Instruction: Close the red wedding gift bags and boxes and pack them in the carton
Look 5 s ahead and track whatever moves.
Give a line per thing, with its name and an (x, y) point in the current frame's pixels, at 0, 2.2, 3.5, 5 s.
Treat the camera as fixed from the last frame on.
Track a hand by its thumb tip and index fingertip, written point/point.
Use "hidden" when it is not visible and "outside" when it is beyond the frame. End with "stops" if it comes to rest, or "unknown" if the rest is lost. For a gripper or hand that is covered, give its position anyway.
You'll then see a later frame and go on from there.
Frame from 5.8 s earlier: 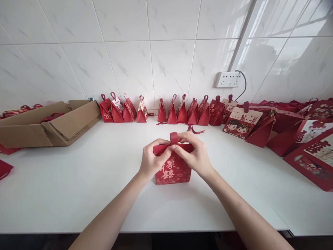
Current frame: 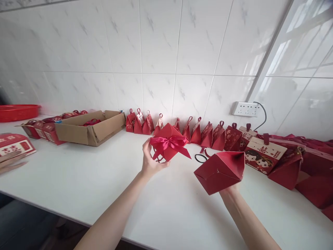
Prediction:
red triangular gift bag with gold characters and strap handle: (220, 172) (197, 169) (194, 169) (137, 160)
red gift box with satin bow and cord handles: (169, 143) (140, 143) stops
left hand: (169, 159)/(151, 140) (184, 181)/(187, 158) (181, 178)/(179, 151) (135, 167)/(130, 163)

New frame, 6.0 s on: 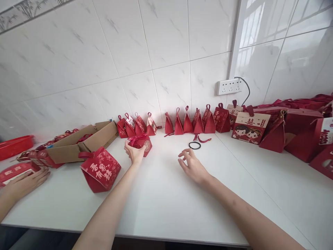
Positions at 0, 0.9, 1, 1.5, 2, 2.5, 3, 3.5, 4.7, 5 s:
red gift box with satin bow and cord handles: (141, 145) (174, 161) (175, 158) (174, 159) (173, 160) (175, 165) (173, 167) (174, 169) (173, 169) (175, 166)
left hand: (146, 146)/(130, 140) (162, 147)/(164, 157) (163, 148)/(165, 156) (159, 151)/(159, 155) (158, 152)/(155, 157) (158, 151)/(158, 156) (165, 150)/(167, 152) (165, 150)/(165, 152) (167, 154)/(163, 162) (165, 152)/(159, 162)
right hand: (181, 158)/(179, 159) (179, 154)/(187, 177) (177, 158)/(183, 177) (185, 153)/(186, 162) (186, 157)/(190, 165) (189, 152)/(190, 160) (182, 157)/(186, 157) (185, 161)/(189, 158) (182, 157)/(191, 166) (184, 156)/(194, 163)

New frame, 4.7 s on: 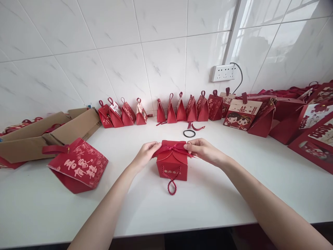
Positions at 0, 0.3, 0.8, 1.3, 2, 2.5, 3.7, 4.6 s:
red gift box with satin bow and cord handles: (172, 160) (174, 156) (176, 158) (178, 158) (179, 159) stops
left hand: (163, 144)/(159, 153) (162, 142)/(155, 153) (165, 149)/(165, 153) (166, 149)/(163, 155) (159, 156)/(154, 157) (181, 148)/(188, 151) (168, 138)/(166, 146) (167, 141)/(165, 149)
right hand: (182, 146)/(192, 155) (184, 145)/(194, 151) (185, 149)/(196, 160) (193, 161)/(198, 170) (201, 161)/(204, 152) (195, 167)/(193, 171) (193, 146)/(198, 160) (194, 151)/(200, 164)

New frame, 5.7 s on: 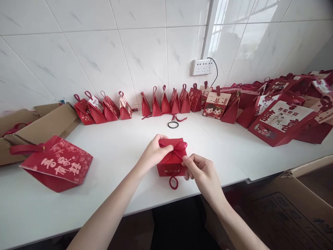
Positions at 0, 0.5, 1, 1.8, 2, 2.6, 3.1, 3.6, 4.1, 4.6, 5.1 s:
red gift box with satin bow and cord handles: (172, 158) (172, 158) (172, 158) (167, 158) (168, 157) (173, 160) (172, 161) (172, 161) (224, 196) outside hidden
left hand: (171, 145)/(167, 140) (167, 143)/(163, 137) (159, 156)/(153, 169) (159, 163)/(154, 180) (157, 139)/(148, 151) (160, 146)/(151, 160) (158, 148)/(151, 162) (165, 157)/(160, 148) (219, 236)/(229, 245) unknown
right hand: (183, 155)/(187, 171) (195, 160)/(197, 176) (176, 170)/(184, 136) (177, 166)/(183, 132) (182, 126)/(185, 139) (186, 146)/(192, 159) (189, 148)/(193, 160) (181, 178)/(181, 136) (213, 211)/(263, 172) unknown

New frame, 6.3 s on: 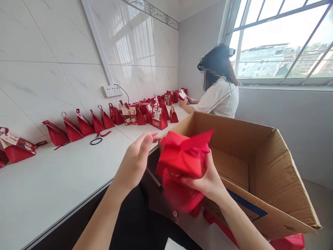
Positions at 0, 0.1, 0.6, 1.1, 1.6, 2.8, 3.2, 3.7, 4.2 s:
red triangular gift bag with gold characters and strap handle: outside outside outside outside outside outside outside outside (78, 160)
red gift box with satin bow and cord handles: (182, 156) (178, 161) (187, 154) (220, 140) (196, 165) hidden hidden hidden hidden
left hand: (149, 135)/(160, 135) (155, 137)/(165, 140) (174, 153)/(173, 152) (175, 150)/(176, 143) (173, 155)/(174, 151) (105, 156)/(111, 156) outside outside (70, 155)/(72, 157)
right hand: (185, 171)/(191, 142) (181, 180)/(198, 142) (187, 169)/(204, 138) (219, 155)/(233, 125) (200, 175)/(202, 158) (167, 137)/(165, 136) (98, 183)/(97, 187) (50, 181)/(49, 182) (55, 140)/(62, 140)

